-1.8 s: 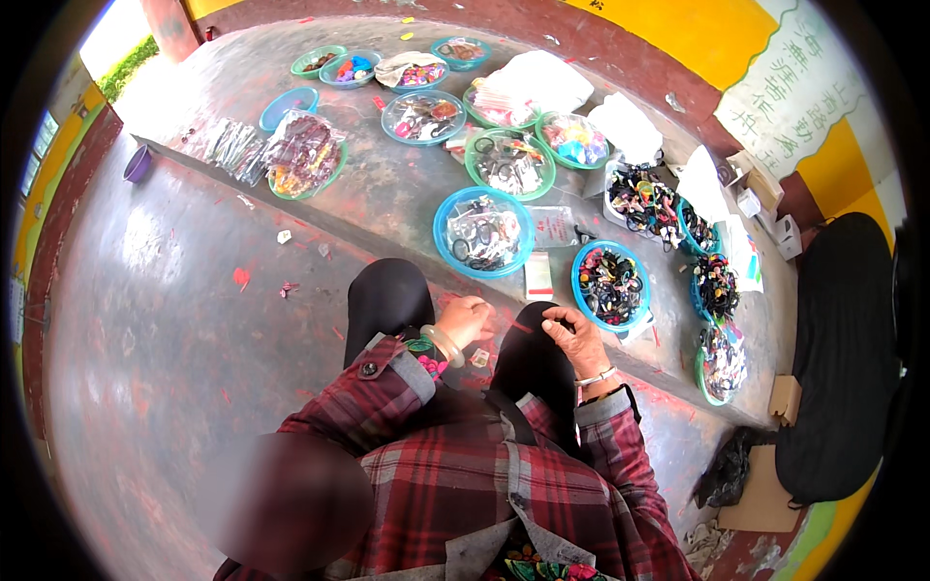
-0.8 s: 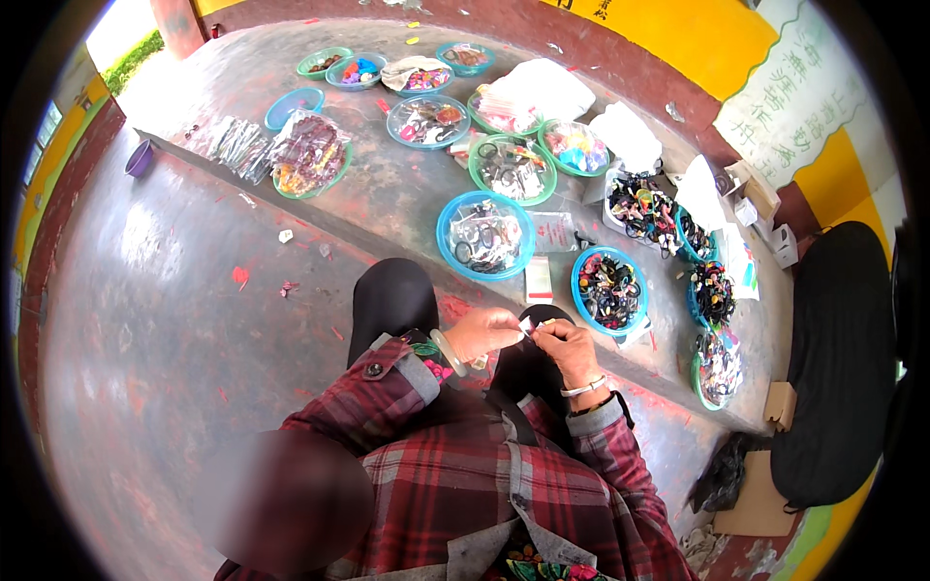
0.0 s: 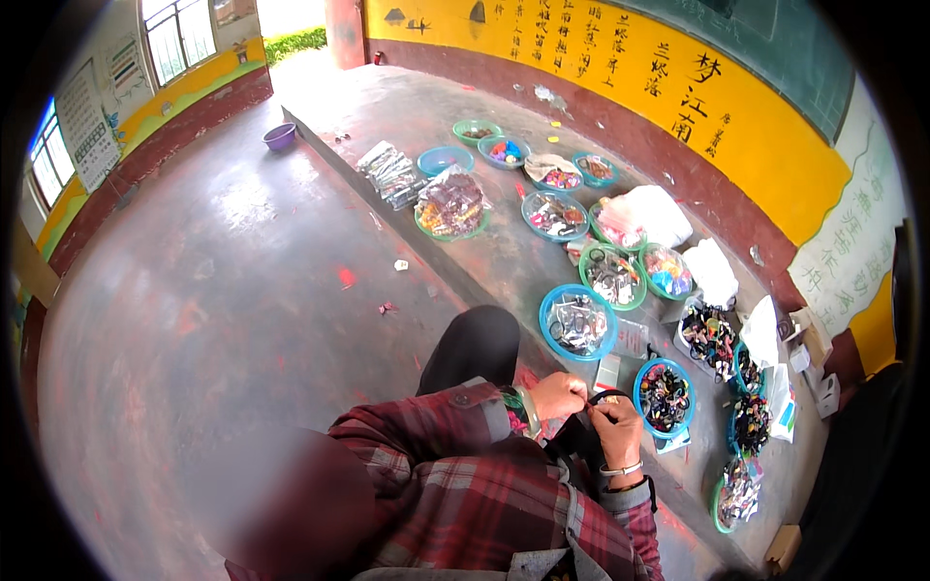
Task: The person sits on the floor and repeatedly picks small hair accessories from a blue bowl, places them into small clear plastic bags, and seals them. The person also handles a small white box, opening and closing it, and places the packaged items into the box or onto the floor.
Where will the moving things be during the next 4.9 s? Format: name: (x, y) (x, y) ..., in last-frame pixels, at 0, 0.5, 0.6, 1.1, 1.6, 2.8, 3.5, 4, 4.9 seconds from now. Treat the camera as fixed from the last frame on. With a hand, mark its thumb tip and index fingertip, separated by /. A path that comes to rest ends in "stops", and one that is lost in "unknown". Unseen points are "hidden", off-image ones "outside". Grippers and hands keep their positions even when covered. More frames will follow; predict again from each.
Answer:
black hair ties with colorful charms: (610, 402) (609, 408) (614, 405) (636, 404) (657, 413) (649, 419) (639, 420) (620, 426) (623, 427)
small clear plastic bag: (589, 405) (589, 411) (593, 410) (618, 406) (617, 402) (619, 406) (610, 416) (612, 422) (607, 424)
left hand: (577, 408)/(579, 405) (580, 407)/(587, 402) (582, 413)/(590, 407) (611, 408)/(609, 408) (612, 403)/(610, 400) (618, 405)/(610, 406) (612, 418)/(609, 415) (616, 424)/(609, 423) (612, 420)/(619, 424)
right hand: (594, 413)/(596, 410) (595, 416)/(595, 414) (601, 414)/(602, 411) (630, 410)/(629, 406) (666, 404)/(664, 395) (655, 414)/(647, 402) (635, 422)/(638, 414) (625, 429)/(626, 419) (618, 433)/(625, 411)

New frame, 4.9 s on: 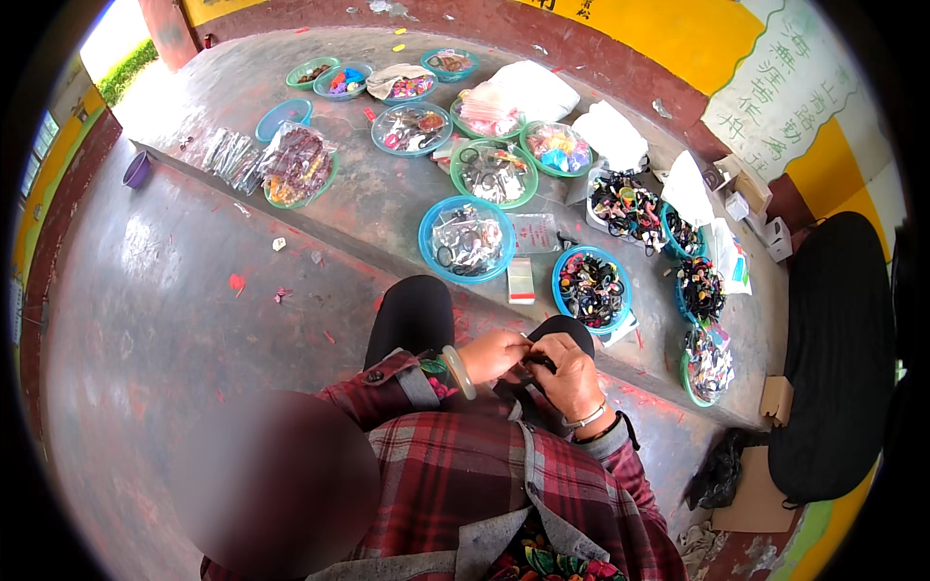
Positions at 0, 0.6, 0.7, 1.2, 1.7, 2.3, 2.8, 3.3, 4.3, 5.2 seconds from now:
black hair ties with colorful charms: (539, 360) (538, 361) (537, 361) (533, 358) (530, 366) (527, 367) (520, 371) (519, 369) (519, 359) (527, 357)
left hand: (528, 350)/(538, 350) (527, 346)/(537, 352) (527, 346)/(537, 352) (526, 342)/(537, 351) (524, 345)/(536, 354) (524, 343)/(537, 346) (528, 346)/(539, 351) (524, 340)/(535, 344) (512, 322)/(527, 330) (524, 342)/(536, 340)
right hand: (536, 367)/(536, 343) (547, 362)/(543, 354) (546, 364)/(541, 356) (545, 361)/(539, 352) (535, 368)/(531, 354) (527, 377)/(525, 358) (518, 383)/(517, 362) (535, 360)/(532, 348) (533, 365)/(529, 346) (536, 352)/(539, 348)

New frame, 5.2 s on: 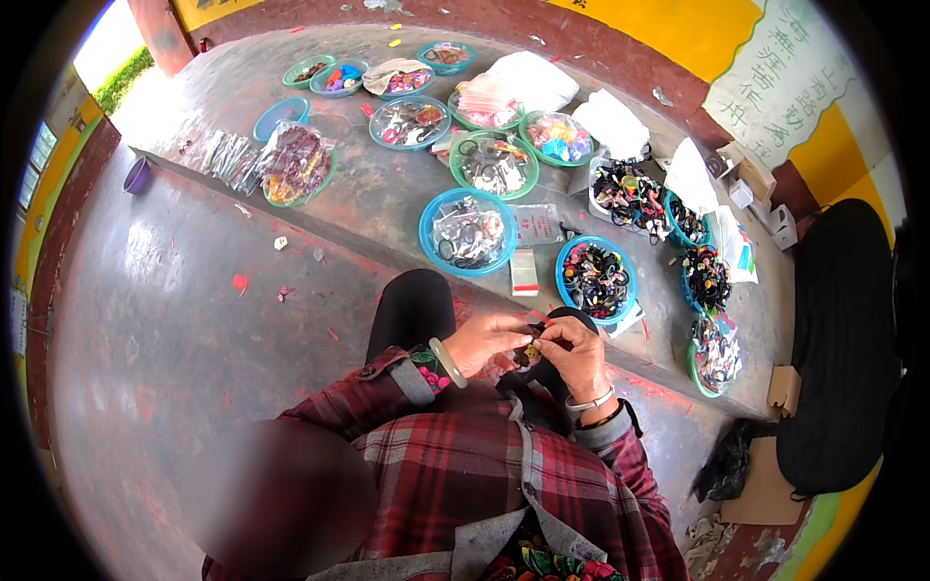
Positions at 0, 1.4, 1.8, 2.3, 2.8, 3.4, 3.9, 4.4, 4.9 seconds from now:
small clear plastic bag: (526, 349) (536, 331) (537, 338) (538, 345) (534, 345) (530, 346) (527, 357) (519, 345) (521, 346)
right hand: (539, 344)/(542, 340) (553, 331)/(555, 321) (560, 339)/(559, 327) (559, 343)/(557, 333) (549, 347)/(550, 339) (552, 346)/(551, 344) (546, 350)/(542, 346) (546, 341)/(545, 332) (544, 346)/(543, 329)

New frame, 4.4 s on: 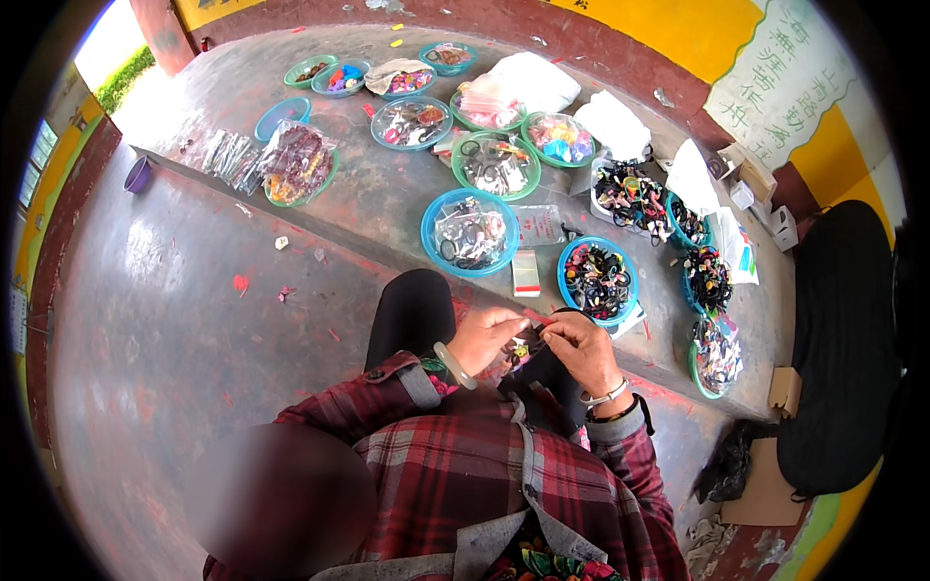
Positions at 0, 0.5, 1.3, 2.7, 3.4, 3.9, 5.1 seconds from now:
black hair ties with colorful charms: (522, 350) (523, 351) (520, 359) (539, 331) (538, 331) (544, 327) (529, 346)
small clear plastic bag: (522, 346) (523, 346) (521, 352) (540, 325) (541, 325) (545, 323) (528, 341)
left hand: (521, 325)/(528, 327) (522, 324)/(532, 324) (525, 329)/(532, 332) (532, 353)/(540, 345) (530, 355)/(538, 346) (529, 357)/(537, 344) (526, 326)/(536, 317)
right hand: (548, 342)/(548, 332) (546, 346)/(546, 330) (542, 352)/(544, 345) (563, 321)/(562, 322) (567, 321)/(565, 320) (575, 320)/(568, 316) (548, 330)/(545, 329)

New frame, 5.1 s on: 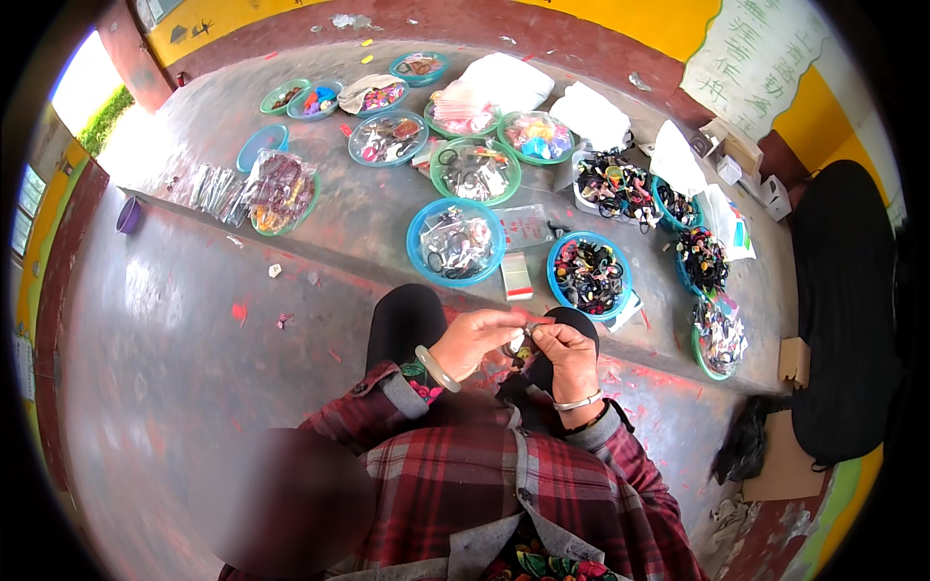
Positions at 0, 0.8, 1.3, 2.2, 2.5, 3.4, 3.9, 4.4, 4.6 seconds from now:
left hand: (514, 332)/(525, 322) (502, 323)/(514, 322) (504, 325)/(519, 323) (519, 353)/(528, 340) stops
right hand: (537, 334)/(535, 333) (540, 333)/(535, 334) (547, 331)/(544, 327) (531, 347)/(529, 341) (529, 351)/(529, 346) (527, 353)/(528, 349) (524, 353)/(529, 351) (530, 347)/(531, 345) (535, 342)/(535, 337)

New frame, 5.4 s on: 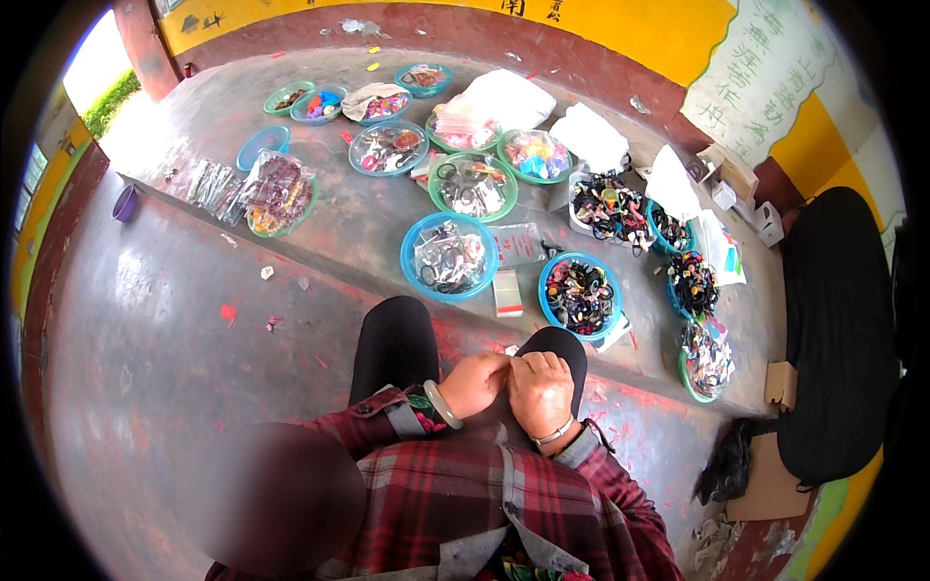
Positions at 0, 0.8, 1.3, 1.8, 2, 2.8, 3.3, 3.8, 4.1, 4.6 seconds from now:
black hair ties with colorful charms: hidden hidden (496, 373) (486, 372) (488, 371) (509, 382) (512, 383) (511, 390) (513, 392) (517, 395)
small clear plastic bag: (509, 353) (511, 358) (501, 365) (491, 366) (495, 367) (510, 372) (514, 371) (512, 376) (513, 381) (517, 385)
thin red adhesive backing strip: hidden (519, 361) (546, 350) hidden hidden hidden hidden hidden hidden hidden
left hand: (506, 371)/(516, 364) (509, 368)/(514, 362) (489, 343)/(500, 346) (481, 341)/(490, 344) (484, 341)/(494, 344) (496, 346)/(508, 349) (499, 351)/(508, 352) stops
right hand: (517, 373)/(516, 366) (525, 361)/(525, 360) (568, 350)/(568, 349) (624, 421)/(627, 417) (630, 424)/(633, 423) (517, 369)/(519, 362) (523, 368)/(522, 366) stops

